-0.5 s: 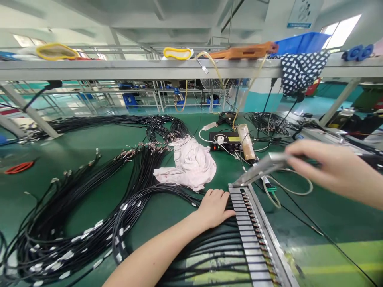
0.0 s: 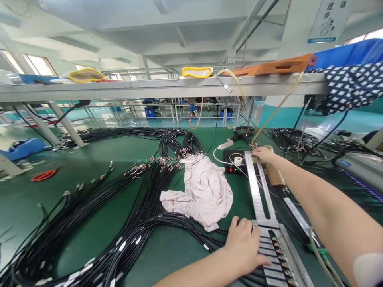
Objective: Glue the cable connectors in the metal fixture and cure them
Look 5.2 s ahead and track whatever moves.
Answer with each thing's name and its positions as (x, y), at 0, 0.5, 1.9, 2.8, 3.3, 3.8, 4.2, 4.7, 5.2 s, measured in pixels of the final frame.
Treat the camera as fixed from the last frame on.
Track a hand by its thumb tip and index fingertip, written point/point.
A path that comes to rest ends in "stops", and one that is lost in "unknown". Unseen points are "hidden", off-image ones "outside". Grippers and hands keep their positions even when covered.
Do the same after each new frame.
hinged slotted metal fixture: (271, 231) (274, 237) outside stops
bundle of black cables: (162, 225) (164, 224) outside outside outside outside outside outside outside
left hand: (280, 268)/(257, 236) (281, 267)/(261, 236) (270, 261)/(248, 244) outside outside outside outside outside outside
right hand: (251, 154)/(252, 152) (252, 160)/(253, 156) outside outside outside outside outside outside unknown

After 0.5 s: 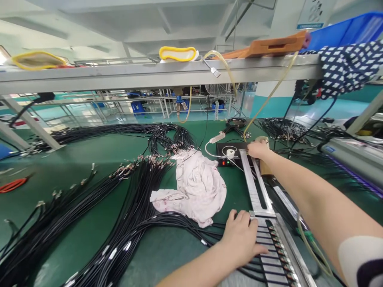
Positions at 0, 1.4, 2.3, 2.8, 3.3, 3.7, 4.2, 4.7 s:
hinged slotted metal fixture: (266, 223) outside stops
bundle of black cables: (156, 225) outside outside outside outside outside outside outside
left hand: (274, 253)/(255, 225) (265, 251)/(243, 236) outside outside outside/(243, 286) outside outside outside
right hand: (244, 151)/(245, 147) outside outside outside outside outside outside unknown

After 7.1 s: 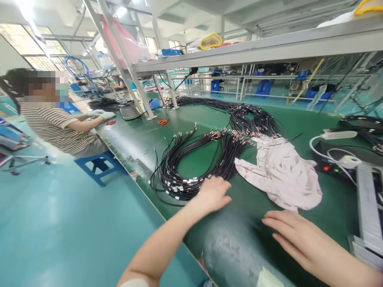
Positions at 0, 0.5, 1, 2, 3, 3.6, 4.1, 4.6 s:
bundle of black cables: hidden (207, 175) (208, 161) (304, 223) outside outside outside outside
left hand: (230, 198)/(229, 189) (206, 177)/(204, 175) (203, 149)/(193, 150) (340, 195)/(319, 176) unknown
right hand: (277, 234)/(263, 224) outside outside (292, 237)/(278, 223) unknown

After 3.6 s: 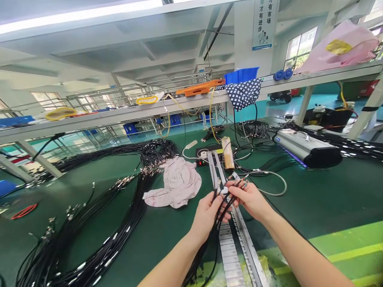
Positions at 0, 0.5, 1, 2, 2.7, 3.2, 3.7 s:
bundle of black cables: (212, 231) (214, 230) (216, 229) (216, 225) (219, 234) (201, 246) (181, 259)
bundle of black cables: hidden hidden hidden hidden hidden (127, 207) (114, 213)
left hand: (224, 194)/(226, 199) (227, 194)/(226, 201) (231, 195)/(233, 200) (221, 183)/(222, 191) (232, 184)/(231, 189) (134, 196)/(133, 195) (119, 207)/(118, 211)
right hand: (229, 187)/(225, 186) (231, 185)/(229, 191) (232, 183)/(233, 189) (232, 176)/(230, 182) (227, 182)/(221, 183) unknown

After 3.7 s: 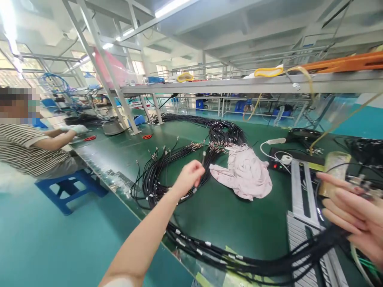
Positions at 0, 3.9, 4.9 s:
bundle of black cables: (263, 265) (226, 279) outside
bundle of black cables: (200, 171) (218, 174) (224, 184)
left hand: (205, 169)/(203, 172) (294, 200)/(291, 204) (284, 220)/(280, 226)
right hand: (325, 183)/(310, 173) outside (334, 243)/(324, 234)

